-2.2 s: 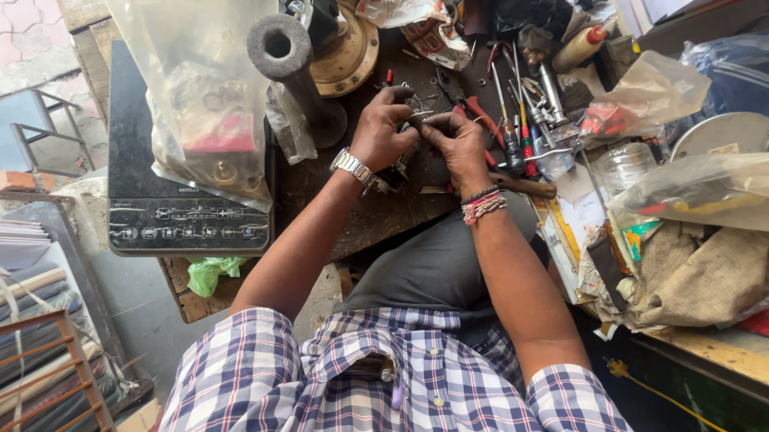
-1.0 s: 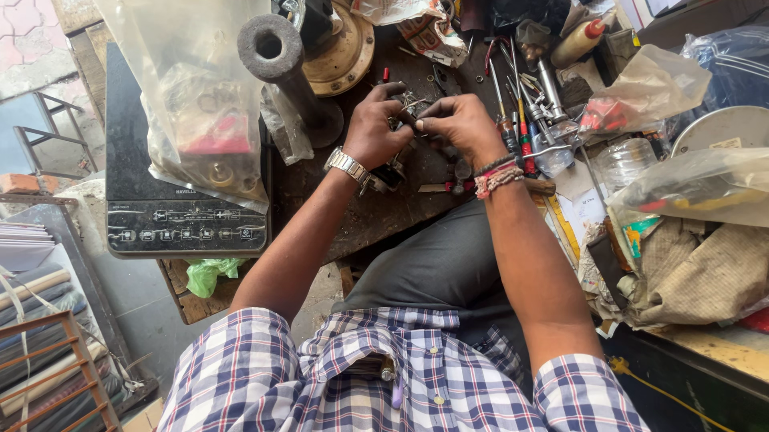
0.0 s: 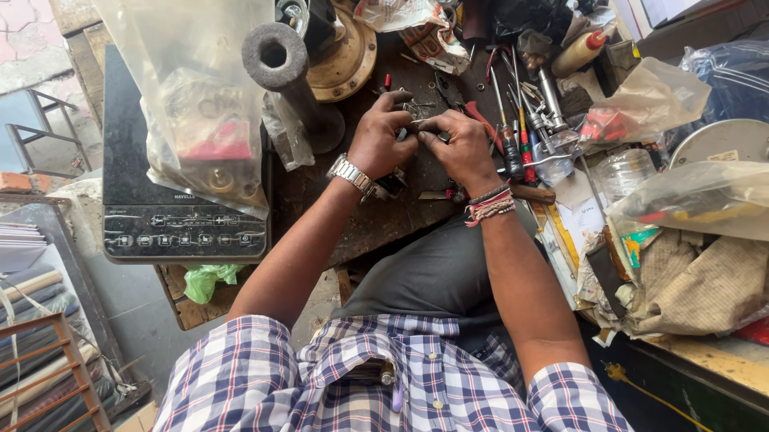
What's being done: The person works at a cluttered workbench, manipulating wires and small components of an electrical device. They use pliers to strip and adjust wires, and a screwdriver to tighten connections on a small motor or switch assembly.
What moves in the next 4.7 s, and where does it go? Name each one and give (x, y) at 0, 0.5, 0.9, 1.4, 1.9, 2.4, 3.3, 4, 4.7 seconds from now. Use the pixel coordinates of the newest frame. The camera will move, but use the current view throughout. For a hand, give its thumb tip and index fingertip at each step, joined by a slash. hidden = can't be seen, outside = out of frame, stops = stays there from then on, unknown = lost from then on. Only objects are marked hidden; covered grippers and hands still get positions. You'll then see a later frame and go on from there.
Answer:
left hand: (414, 138)/(409, 128) (413, 137)/(409, 128) (413, 136)/(411, 127) (411, 133)/(408, 125) (401, 126)/(397, 103) (409, 126)/(393, 104) (415, 133)/(413, 121) (419, 133)/(419, 117) (411, 128)/(415, 113)

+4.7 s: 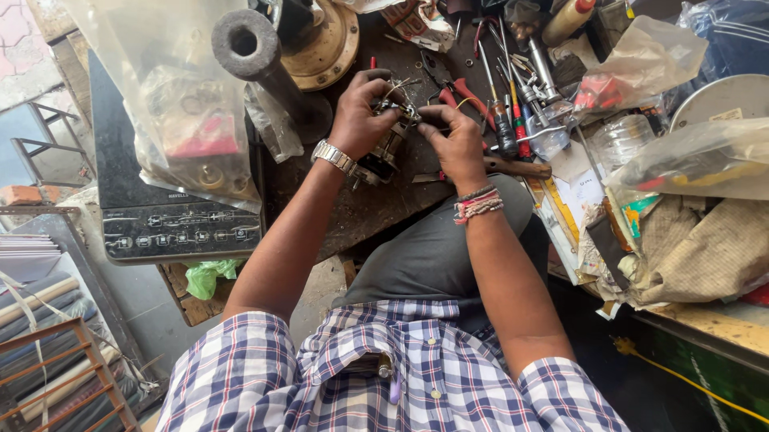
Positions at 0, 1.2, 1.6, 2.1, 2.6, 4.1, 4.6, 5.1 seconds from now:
left hand: (396, 114)/(399, 98) (399, 115)/(399, 101) (399, 118)/(400, 105) (398, 117)/(398, 105) (399, 117)/(397, 105) (400, 113)/(383, 85) stops
right hand: (421, 126)/(423, 111) (410, 117)/(409, 111) (409, 115)/(409, 114) (409, 115)/(410, 112) (408, 114)/(410, 111) (403, 117)/(411, 112) (414, 124)/(419, 120) (418, 148)/(411, 145)

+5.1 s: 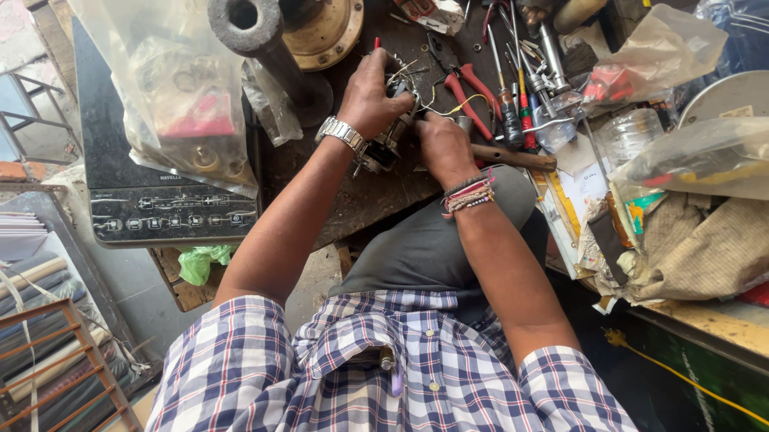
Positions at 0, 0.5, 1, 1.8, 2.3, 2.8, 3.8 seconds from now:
left hand: (408, 97)/(389, 64) (408, 97)/(395, 66) (406, 97)/(394, 69) (408, 99)/(394, 69) (405, 100)/(392, 73) (402, 98)/(404, 85) (402, 100)/(401, 84)
right hand: (423, 133)/(416, 130) (428, 114)/(432, 106) (436, 102)/(435, 89) (414, 106)/(421, 97) (411, 105)/(414, 96) (409, 104)/(413, 92) (411, 105)/(409, 93)

